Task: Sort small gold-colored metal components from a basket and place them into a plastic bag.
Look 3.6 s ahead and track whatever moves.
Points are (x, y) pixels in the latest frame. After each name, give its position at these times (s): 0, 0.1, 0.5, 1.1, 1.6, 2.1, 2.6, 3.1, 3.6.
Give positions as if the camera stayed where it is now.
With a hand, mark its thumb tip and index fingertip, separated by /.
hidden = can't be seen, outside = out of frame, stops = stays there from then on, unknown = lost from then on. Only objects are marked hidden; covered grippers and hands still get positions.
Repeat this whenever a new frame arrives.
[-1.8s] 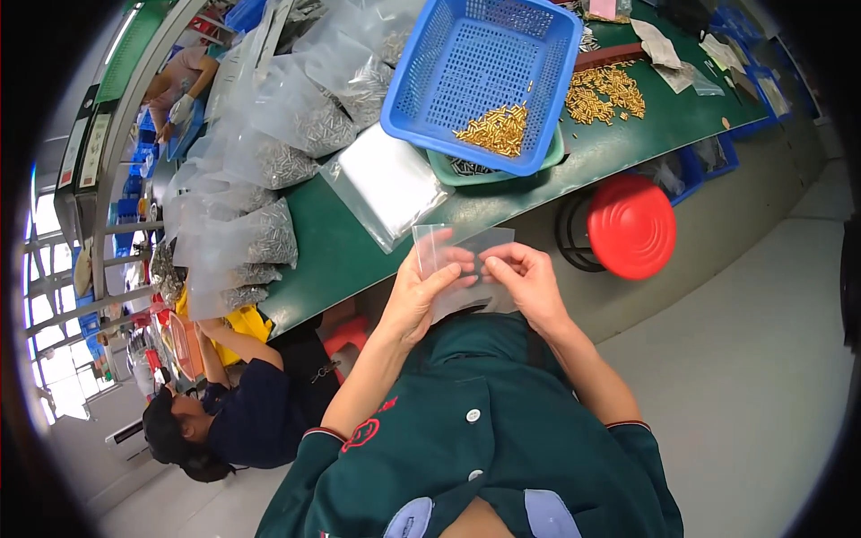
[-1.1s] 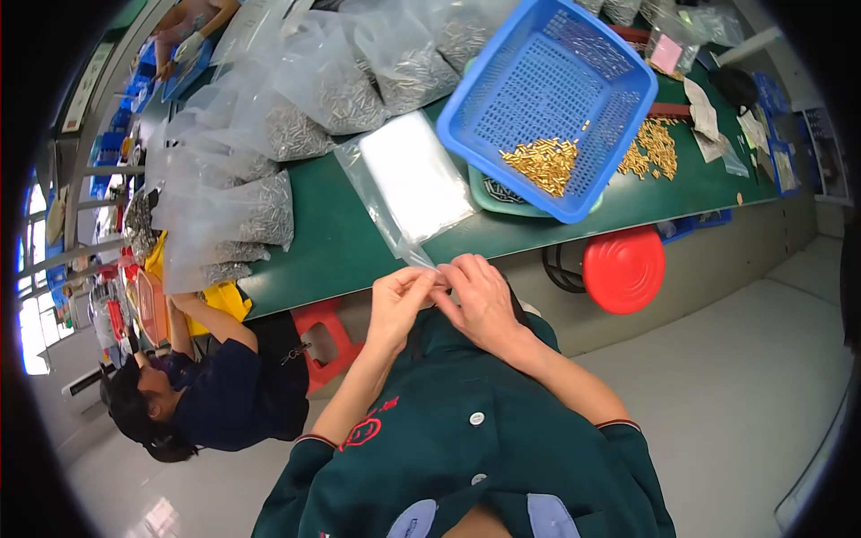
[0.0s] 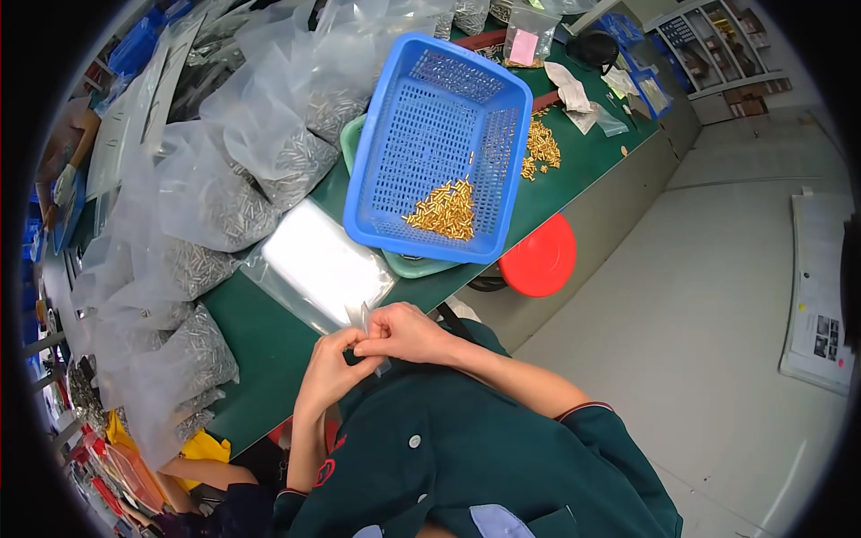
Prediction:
small clear zip bag: (366, 330) (362, 323) (376, 322) (371, 311) (381, 333) (367, 328) (353, 326) (357, 318) (354, 318)
left hand: (374, 360)/(365, 349) (369, 359)/(368, 347) (373, 344)/(378, 342) (379, 333)/(377, 343) (381, 352)/(378, 367) (360, 343)/(357, 336) (342, 354)/(341, 361) (340, 349)/(346, 365) (336, 353)/(335, 341)
right hand: (357, 350)/(381, 345) (356, 351)/(380, 341) (378, 337)/(387, 337) (387, 332)/(397, 329) (399, 320)/(411, 319) (392, 327)/(381, 311) (388, 317)/(382, 295) (387, 310)/(369, 281) (384, 307)/(363, 273)

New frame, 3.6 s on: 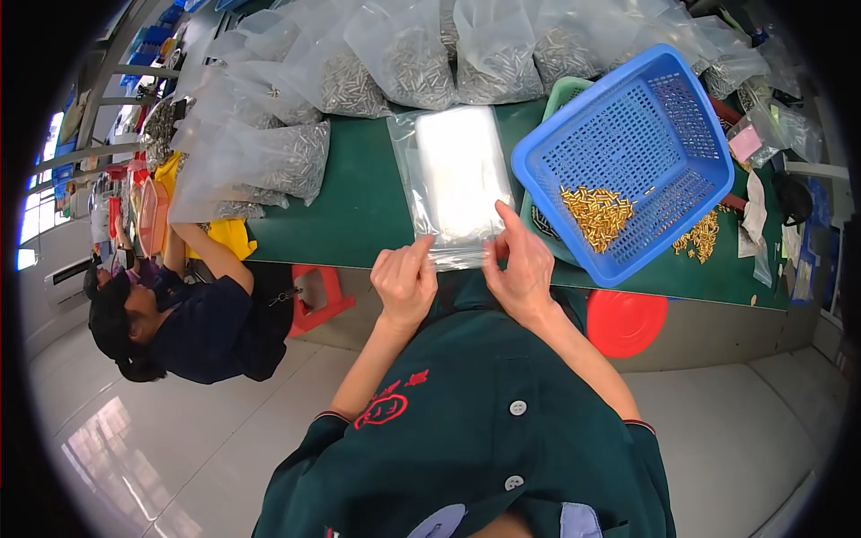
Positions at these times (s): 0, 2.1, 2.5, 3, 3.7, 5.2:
small clear zip bag: (457, 234) (474, 211) stops
handful of gold metal components: hidden (610, 201) (637, 211) (647, 229) (643, 231) (662, 245)
left hand: (416, 249)/(425, 239) (570, 265)/(556, 283) (597, 190)/(608, 209) (598, 167)/(630, 179) (594, 169)/(631, 183) (604, 224)/(627, 189)
right hand: (489, 247)/(497, 205) (610, 179)/(600, 188) (640, 176)/(623, 179) (636, 192)/(611, 195) (637, 197)/(607, 202) (657, 215)/(642, 206)

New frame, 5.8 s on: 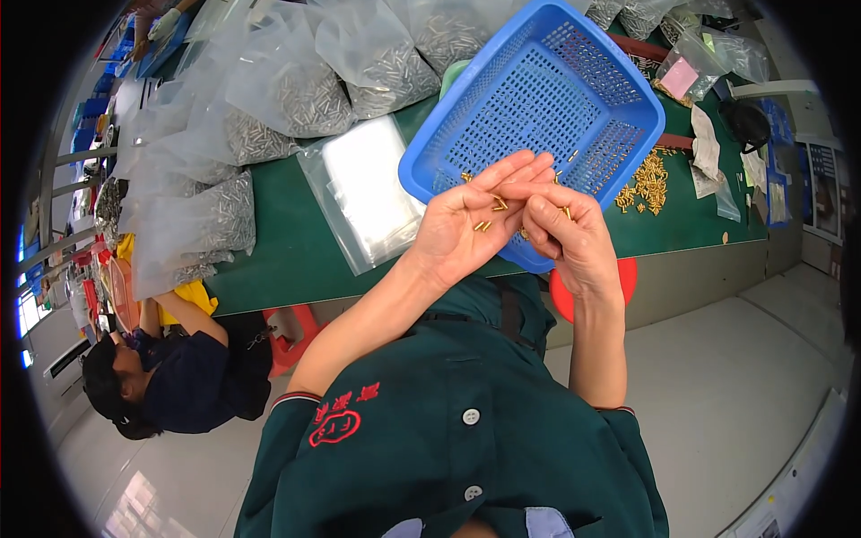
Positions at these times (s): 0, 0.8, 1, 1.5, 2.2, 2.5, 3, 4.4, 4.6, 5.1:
handful of gold metal components: (558, 226) (580, 217) (578, 217) (574, 216) (563, 228) (559, 225) (559, 235) (553, 243) stops
small bunch of gold metal components: (491, 213) (483, 206) (482, 205) (475, 203) (491, 210) stops
left hand: (489, 202)/(528, 156) (457, 152)/(517, 148) (463, 157)/(514, 154) (464, 159)/(504, 152) (489, 167)/(521, 183) (477, 163)/(519, 169) (486, 164)/(530, 173) stops
right hand: (530, 198)/(506, 196) (578, 183)/(550, 177) (576, 179)/(548, 177) (569, 181)/(544, 178) (549, 188)/(532, 193) (545, 186)/(523, 195) (545, 191)/(511, 195) (538, 201)/(500, 200) (540, 205)/(505, 196) (548, 195)/(505, 211)

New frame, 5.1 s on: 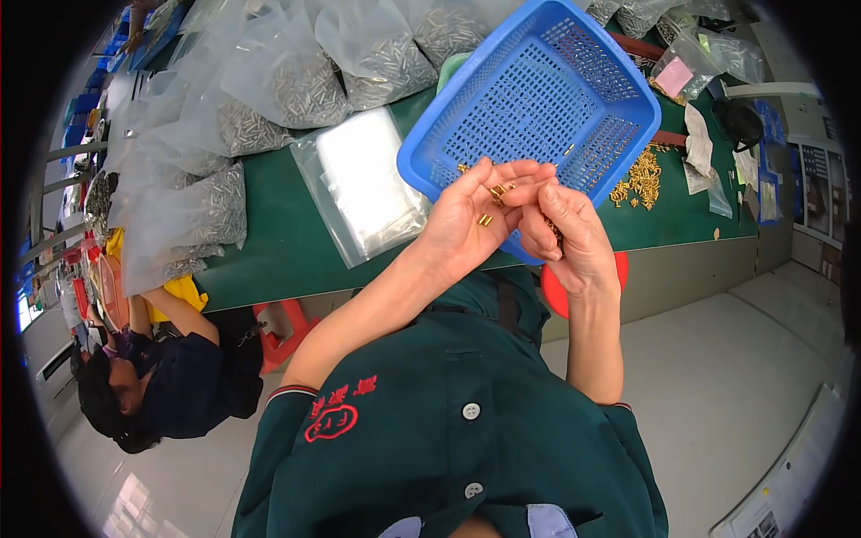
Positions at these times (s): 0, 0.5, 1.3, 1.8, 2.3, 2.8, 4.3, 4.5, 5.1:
right hand: (549, 185)/(506, 201) (532, 196)/(495, 189) (531, 206)/(494, 198) (539, 216)/(495, 197) (536, 199)/(497, 189) (536, 194)/(497, 190) (546, 184)/(512, 189) (538, 191)/(510, 189) (547, 175)/(517, 189)

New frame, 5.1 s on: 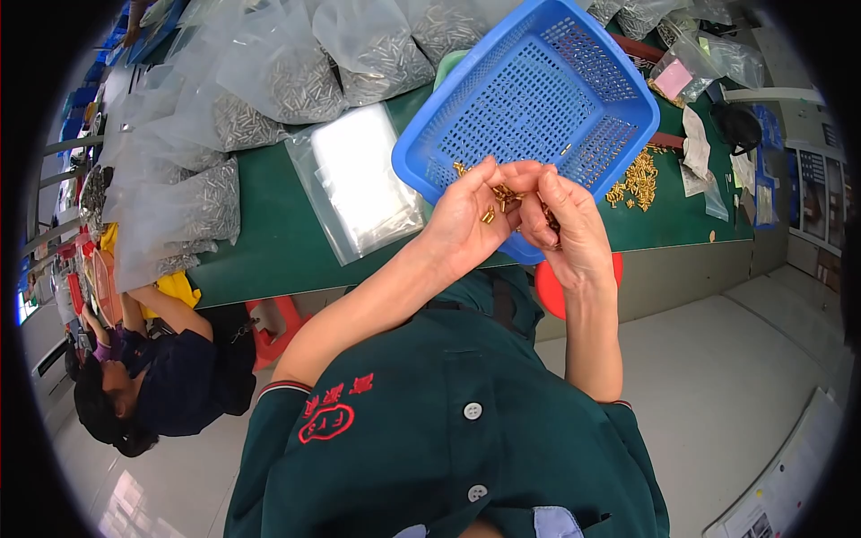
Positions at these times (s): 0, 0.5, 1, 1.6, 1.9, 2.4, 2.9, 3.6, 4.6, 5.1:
handful of gold metal components: (550, 218) (552, 226) (554, 229) (551, 225) (548, 225) (553, 224) (548, 235) stops
right hand: (543, 174)/(513, 188) (541, 183)/(504, 181) (538, 187)/(505, 184) (548, 178)/(510, 194) (539, 186)/(505, 186) (547, 195)/(509, 183) (526, 199)/(493, 185) (538, 188)/(499, 180) (540, 190)/(500, 185) (541, 199)/(502, 184)

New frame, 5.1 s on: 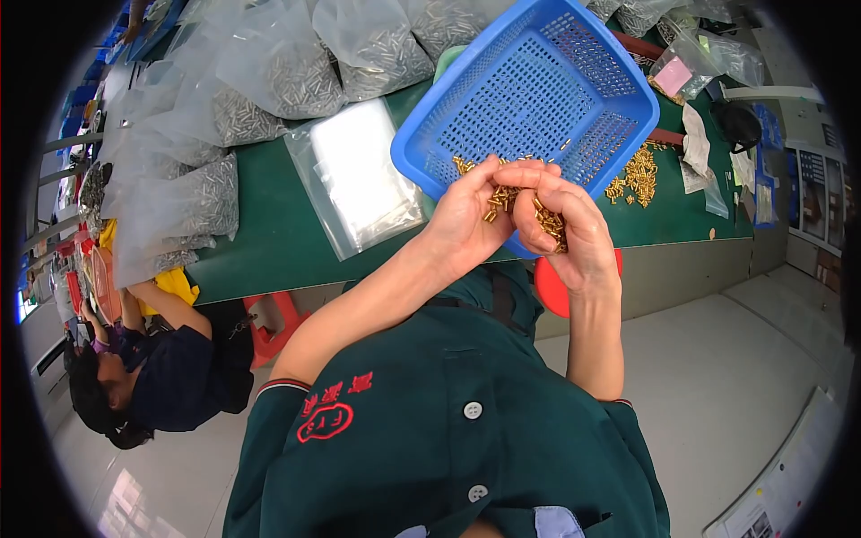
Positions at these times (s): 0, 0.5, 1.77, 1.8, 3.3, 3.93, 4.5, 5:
handful of gold metal components: (550, 222) (552, 226) (547, 220) (547, 220) (568, 201) (558, 212) (575, 210) (577, 205)
small bunch of gold metal components: (500, 200) (498, 201) (497, 203) (497, 203) (496, 182) (502, 188) (506, 185) (510, 182)
left hand: (488, 154)/(539, 163) (490, 156)/(543, 164) (490, 150)/(538, 164) (489, 150)/(538, 163) (475, 144)/(520, 150) (487, 145)/(531, 151) (491, 146)/(536, 153) (495, 143)/(539, 149)
right hand: (541, 190)/(502, 175) (539, 186)/(502, 176) (539, 183)/(501, 181) (539, 185)/(501, 181) (562, 161)/(532, 155) (541, 168)/(505, 169) (565, 158)/(542, 162) (573, 156)/(539, 154)

